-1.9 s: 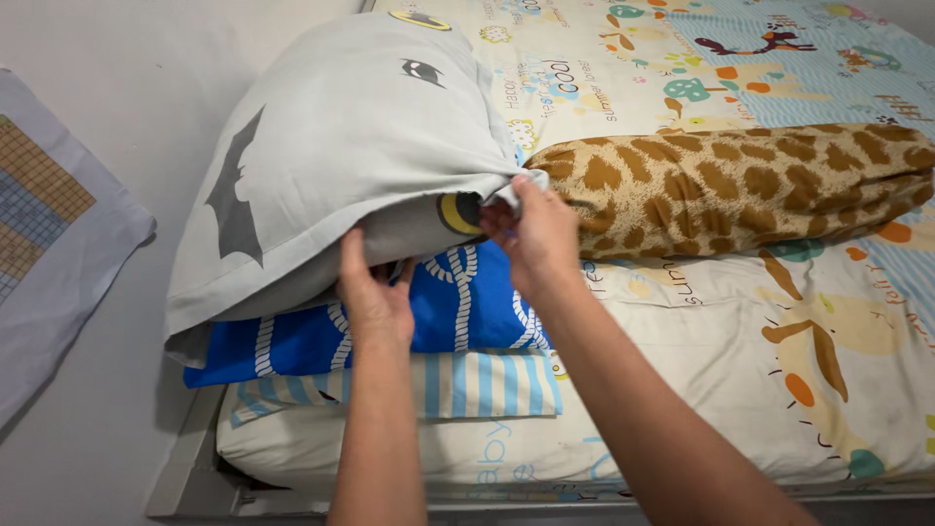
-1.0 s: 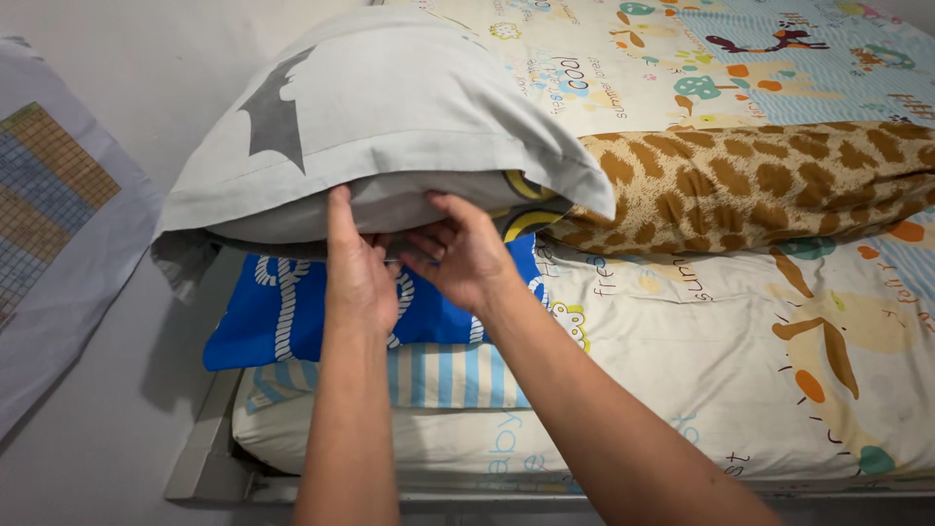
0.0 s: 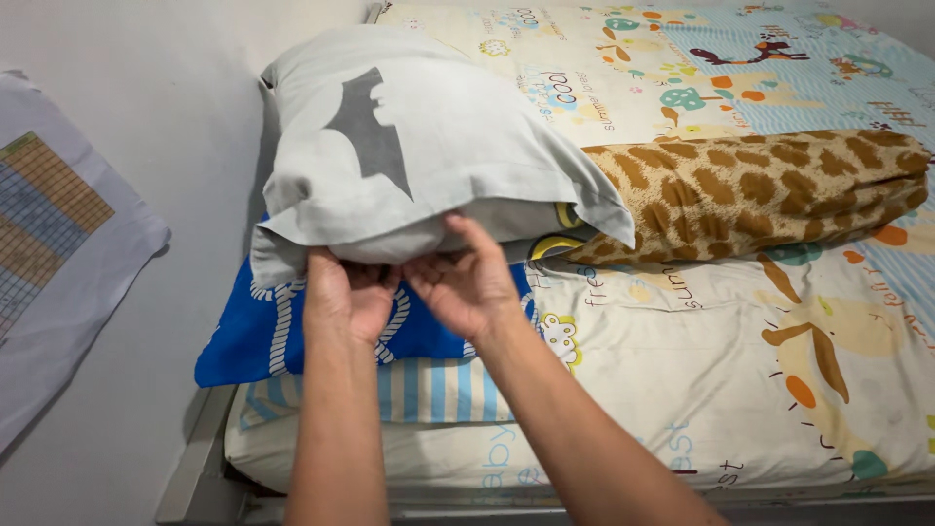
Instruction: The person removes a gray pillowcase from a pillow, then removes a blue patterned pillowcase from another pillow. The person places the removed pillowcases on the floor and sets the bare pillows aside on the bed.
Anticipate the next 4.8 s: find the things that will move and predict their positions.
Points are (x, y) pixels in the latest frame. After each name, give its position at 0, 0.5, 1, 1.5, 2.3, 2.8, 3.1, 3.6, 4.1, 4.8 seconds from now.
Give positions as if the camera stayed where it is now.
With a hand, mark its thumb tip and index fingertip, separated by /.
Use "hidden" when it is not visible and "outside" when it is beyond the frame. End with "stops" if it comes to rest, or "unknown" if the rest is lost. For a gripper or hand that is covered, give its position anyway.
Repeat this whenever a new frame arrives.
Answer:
gray Batman pillowcase: (424, 146) (435, 156) (434, 151) (468, 96) (472, 54) (462, 109) (434, 113) (433, 106) (428, 85) (384, 42)
white pillow: hidden hidden hidden hidden hidden (392, 173) (380, 200) (315, 263) (302, 221) (290, 185)
left hand: (317, 218)/(354, 209) (363, 248)/(369, 246) (374, 205)/(362, 211) (376, 103)/(352, 116) (344, 28)/(376, 65) (305, 15)/outside (355, 87)/(348, 72) (408, 179)/(390, 154) (426, 149)/(433, 117) (453, 57)/(457, 46)
right hand: (456, 223)/(434, 230) (420, 243)/(417, 245) (440, 216)/(431, 219) (448, 175)/(455, 166) (436, 117)/(454, 94) (412, 227)/(412, 211) (415, 235)/(423, 231) (475, 163)/(469, 165) (484, 132)/(459, 128) (461, 82)/(465, 95)

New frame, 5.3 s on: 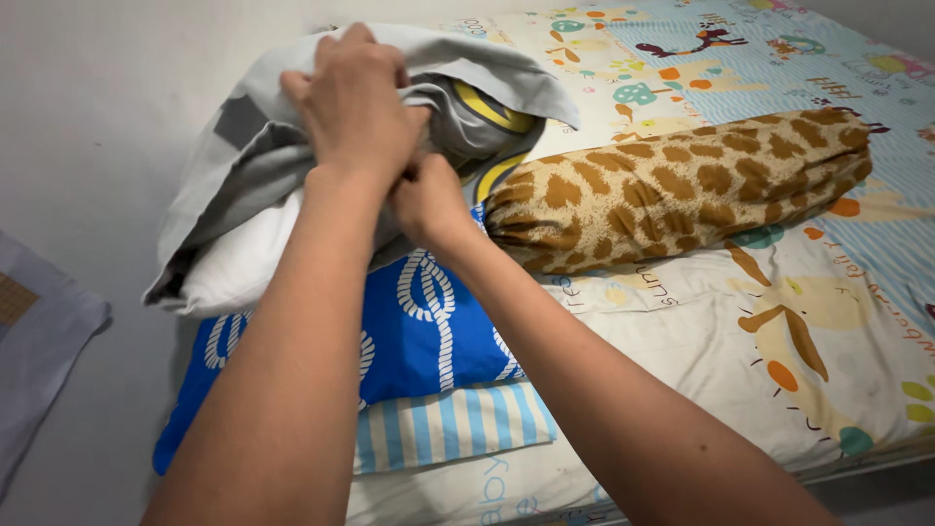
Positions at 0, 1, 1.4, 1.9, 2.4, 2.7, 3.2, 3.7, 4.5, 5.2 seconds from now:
gray Batman pillowcase: (307, 110) (288, 154) (298, 192) (291, 191) (296, 184) (298, 186) (295, 188) (258, 194) (275, 161) (301, 197)
white pillow: (256, 256) (287, 279) (294, 315) (312, 321) (312, 314) (386, 294) (392, 284) (268, 316) (272, 314) (291, 353)
left hand: (416, 109)/(407, 90) (433, 112)/(411, 89) (434, 160)/(423, 138) (427, 143)/(430, 124) (442, 147)/(434, 117) (458, 182)/(474, 152) (473, 172)/(458, 146) (348, 140)/(338, 121) (429, 178)/(402, 150) (435, 321)/(438, 288)
right hand: (386, 175)/(381, 172) (393, 218)/(404, 219) (409, 206)/(419, 200) (409, 252)/(427, 242) (422, 234)/(449, 237) (446, 208)/(474, 196) (432, 233)/(468, 208) (391, 320)/(395, 294) (432, 163)/(421, 175) (412, 201)/(418, 185)

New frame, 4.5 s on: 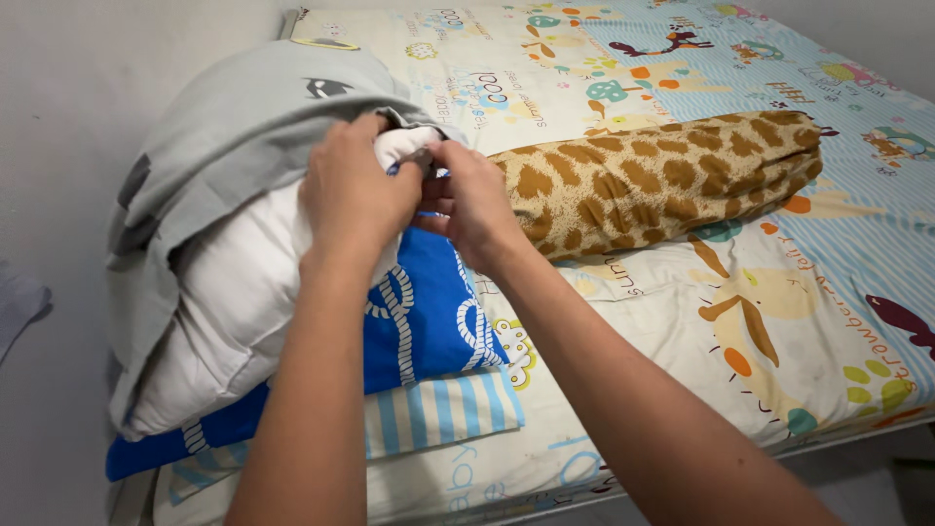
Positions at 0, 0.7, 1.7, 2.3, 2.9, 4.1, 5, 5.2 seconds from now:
gray Batman pillowcase: (256, 131) (280, 173) (281, 152) (271, 156) (275, 157) (288, 169) (267, 209) (282, 201)
white pillow: (248, 292) (270, 331) (266, 336) (251, 378) (263, 418) (289, 417) (382, 371) (399, 339)
left hand: (417, 160)/(390, 130) (420, 304)/(423, 271) (347, 222)/(348, 209) (394, 293)/(319, 235) (337, 289)/(332, 266) (349, 256)/(354, 248) (262, 425)/(170, 384) (251, 390)/(216, 368)
right hand: (421, 145)/(408, 157) (396, 184)/(402, 168) (366, 197)/(381, 161) (307, 177)/(323, 162) (314, 189)/(324, 172) (352, 202)/(348, 178) (405, 156)/(418, 152) (415, 127)/(429, 133)

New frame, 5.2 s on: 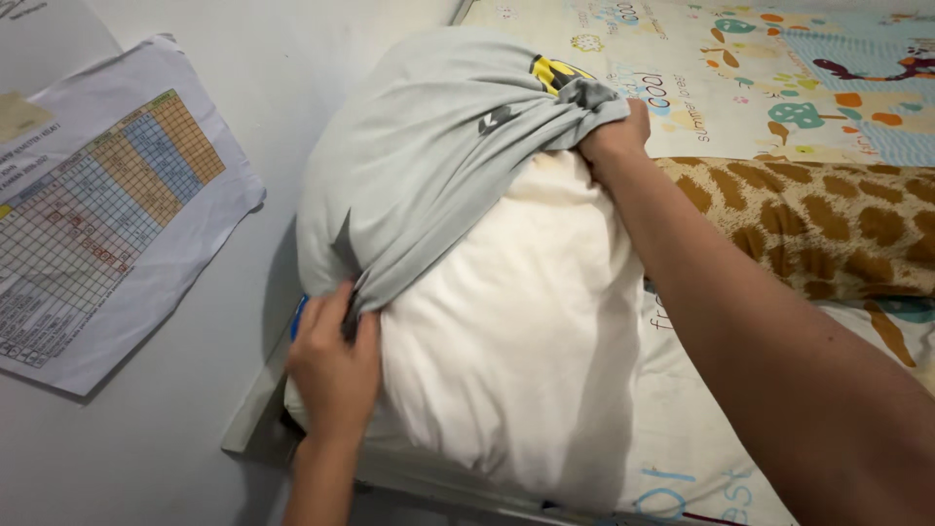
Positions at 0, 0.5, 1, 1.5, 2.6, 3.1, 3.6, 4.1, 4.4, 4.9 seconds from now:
gray Batman pillowcase: (431, 153) (513, 99) (555, 105) (574, 91) (551, 125) (570, 146) (536, 129) (529, 132) (554, 134) (548, 116)
white pillow: (497, 307) (574, 275) (643, 280) (646, 289) (679, 310) (654, 325) (629, 325) (630, 320) (629, 327) (615, 324)
left hand: (368, 308)/(347, 280) (540, 178)/(532, 191) (591, 189)/(573, 182) (571, 221)/(589, 169) (649, 159)/(631, 115) (547, 153)/(548, 137) (530, 143)/(514, 121) (533, 172)/(517, 139) (503, 160)/(511, 130) (471, 99)/(476, 92)
right hand: (566, 109)/(577, 118) (622, 151)/(654, 110) (534, 265)/(573, 196) (578, 220)/(605, 184) (611, 215)/(653, 177) (602, 234)/(615, 198) (565, 248)/(586, 199) (534, 200)/(541, 166) (553, 215)/(555, 183) (557, 266)/(565, 198)

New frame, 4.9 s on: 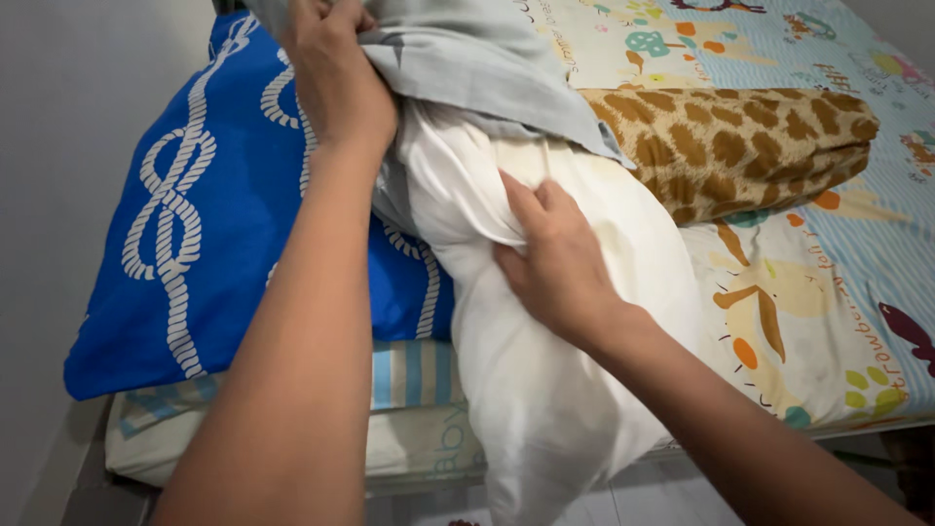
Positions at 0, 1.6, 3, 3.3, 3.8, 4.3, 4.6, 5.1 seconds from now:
gray Batman pillowcase: (460, 66) (476, 75) (480, 114) (476, 91) (452, 94) (486, 87) (492, 92) (451, 97)
white pillow: (562, 307) (529, 317) (534, 318) (520, 329) (507, 325) (550, 269) (528, 267) (542, 253)
left hand: (358, 40)/(364, 30) (357, 19)/(340, 1) (376, 79)/(354, 79) (402, 66)/(383, 22) (508, 167)/(496, 109) (579, 151)/(547, 114) (533, 150)/(521, 141) (537, 255)/(543, 229)
right hand: (496, 251)/(498, 170) (487, 226)/(475, 210) (447, 294)/(433, 262) (494, 151)/(502, 145) (510, 159)/(540, 100) (537, 133)/(529, 99) (538, 135)/(538, 103) (547, 73)/(545, 59)

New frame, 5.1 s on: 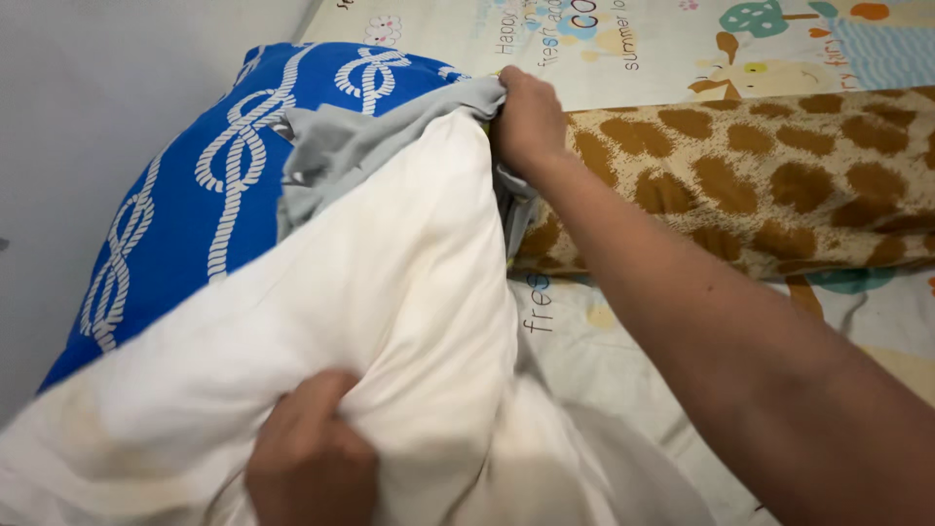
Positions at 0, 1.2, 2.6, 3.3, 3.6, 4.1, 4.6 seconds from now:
gray Batman pillowcase: (365, 146) (477, 210) (13, 320) outside outside outside outside
white pillow: (365, 380) (379, 330) stops
left hand: (327, 395)/(348, 358) (432, 52)/(442, 59) outside outside outside outside outside
right hand: (498, 103)/(497, 84) (505, 110)/(507, 64) (107, 228)/(104, 157) outside outside outside outside

